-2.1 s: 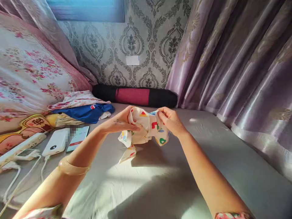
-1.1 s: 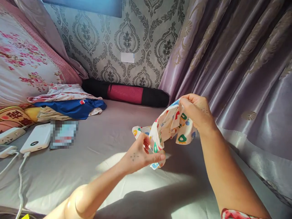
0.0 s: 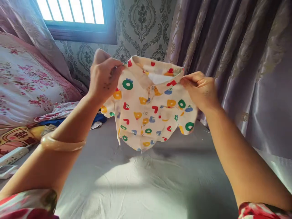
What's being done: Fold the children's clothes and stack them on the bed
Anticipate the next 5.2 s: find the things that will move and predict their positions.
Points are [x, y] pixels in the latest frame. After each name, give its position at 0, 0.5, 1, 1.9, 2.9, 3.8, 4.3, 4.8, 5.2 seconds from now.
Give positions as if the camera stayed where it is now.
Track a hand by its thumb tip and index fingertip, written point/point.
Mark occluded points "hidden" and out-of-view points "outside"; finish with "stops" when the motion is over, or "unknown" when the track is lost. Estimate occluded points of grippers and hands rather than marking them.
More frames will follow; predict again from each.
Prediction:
white child's shirt with colorful letters: [147, 106] [154, 104] [152, 108] [147, 113] [142, 154] [143, 152] [142, 151] [141, 152] [140, 147]
left hand: [126, 74]/[125, 77] [134, 80]/[136, 82] [135, 83]/[136, 84] [123, 82]/[124, 81] [133, 118]/[133, 118] [137, 122]/[135, 122] unknown
right hand: [178, 83]/[177, 84] [168, 84]/[167, 87] [167, 85]/[166, 88] [181, 87]/[177, 88] [158, 120]/[157, 121] [153, 122]/[156, 123] [164, 126]/[165, 127] [170, 128]/[171, 128] [173, 142]/[173, 146]

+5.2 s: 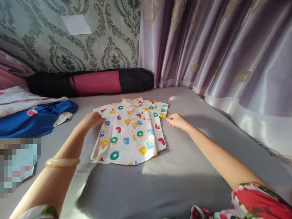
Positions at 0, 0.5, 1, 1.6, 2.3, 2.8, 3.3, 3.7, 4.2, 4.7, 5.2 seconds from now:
white child's shirt with colorful letters: [131, 131] [131, 130] [131, 131] [127, 131] [139, 133] [133, 135] [132, 134] [126, 136] [125, 137] [120, 137] [121, 135]
left hand: [106, 119]/[102, 120] [104, 145]/[96, 147] [104, 130]/[98, 130] [170, 112]/[167, 110] [156, 99]/[156, 99] [136, 103]/[135, 104] [134, 110]/[134, 104] [105, 121]/[104, 120] [96, 138]/[95, 141] [96, 140]/[95, 143] [93, 142]/[94, 145]
right hand: [166, 119]/[167, 123] [161, 140]/[167, 144] [164, 137]/[167, 138] [164, 135]/[165, 131] [163, 143]/[159, 134] [161, 150]/[152, 140] [154, 155]/[149, 152] [153, 152]/[150, 152] [114, 119]/[115, 123] [93, 117]/[96, 115] [101, 110]/[100, 110]

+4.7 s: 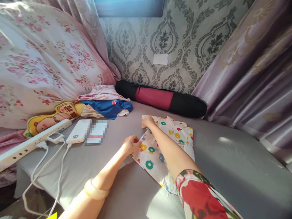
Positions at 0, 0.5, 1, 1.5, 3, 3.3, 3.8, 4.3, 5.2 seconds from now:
white child's shirt with colorful letters: [160, 152] [162, 151] [171, 156] [173, 156] stops
left hand: [140, 142]/[138, 144] [139, 144]/[139, 146] [152, 149]/[150, 151] [155, 153]/[158, 149] [156, 164]/[163, 153] stops
right hand: [142, 122]/[144, 121] [150, 119]/[149, 119] [170, 124]/[170, 120] [179, 130]/[178, 127] [167, 127]/[168, 122] [173, 126]/[172, 122] [178, 128]/[180, 125] [179, 127]/[181, 124] [167, 122]/[168, 119]

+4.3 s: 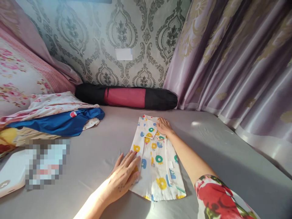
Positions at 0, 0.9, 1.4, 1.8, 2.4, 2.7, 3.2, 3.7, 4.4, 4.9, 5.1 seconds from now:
right hand: [157, 122]/[158, 119] [144, 121]/[145, 117] [143, 122]/[144, 117] [144, 131]/[144, 125] [152, 130]/[151, 124] [151, 130]/[151, 125] [158, 124]/[160, 120] [153, 123]/[156, 119] [143, 123]/[144, 118] [140, 123]/[141, 118] [137, 124]/[138, 119]

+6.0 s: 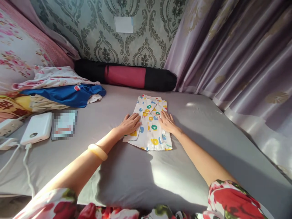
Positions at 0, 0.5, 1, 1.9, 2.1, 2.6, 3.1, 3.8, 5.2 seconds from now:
white child's shirt with colorful letters: [150, 123] [150, 123] [151, 123] [151, 115] stops
left hand: [140, 122]/[142, 118] [136, 141]/[138, 136] [124, 138]/[134, 140] [137, 120]/[135, 120] [137, 121]/[133, 118] [146, 126]/[148, 119] [147, 128]/[147, 121] [147, 129]/[146, 120] [147, 131]/[146, 131]
right hand: [159, 118]/[161, 112] [158, 145]/[159, 134] [171, 148]/[162, 146] [167, 125]/[165, 122] [168, 126]/[167, 123] [149, 130]/[149, 121] [150, 131]/[148, 123] [154, 130]/[152, 121] [150, 135]/[147, 126]

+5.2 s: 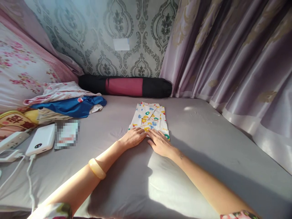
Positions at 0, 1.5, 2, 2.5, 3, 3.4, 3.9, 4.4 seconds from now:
white child's shirt with colorful letters: [149, 120] [150, 126] [150, 123] stops
left hand: [146, 136]/[145, 137] [133, 121]/[129, 126] [136, 114]/[137, 116] [138, 114]/[136, 115] [137, 114]/[134, 115] [147, 117]/[147, 114] [148, 119]/[145, 114] [142, 117]/[138, 113]
right hand: [149, 141]/[146, 132] [169, 124]/[168, 127] [165, 119]/[165, 121] [166, 119]/[166, 118] [167, 119]/[167, 118] [153, 117]/[152, 114] [152, 119]/[152, 114] [160, 118]/[163, 114]

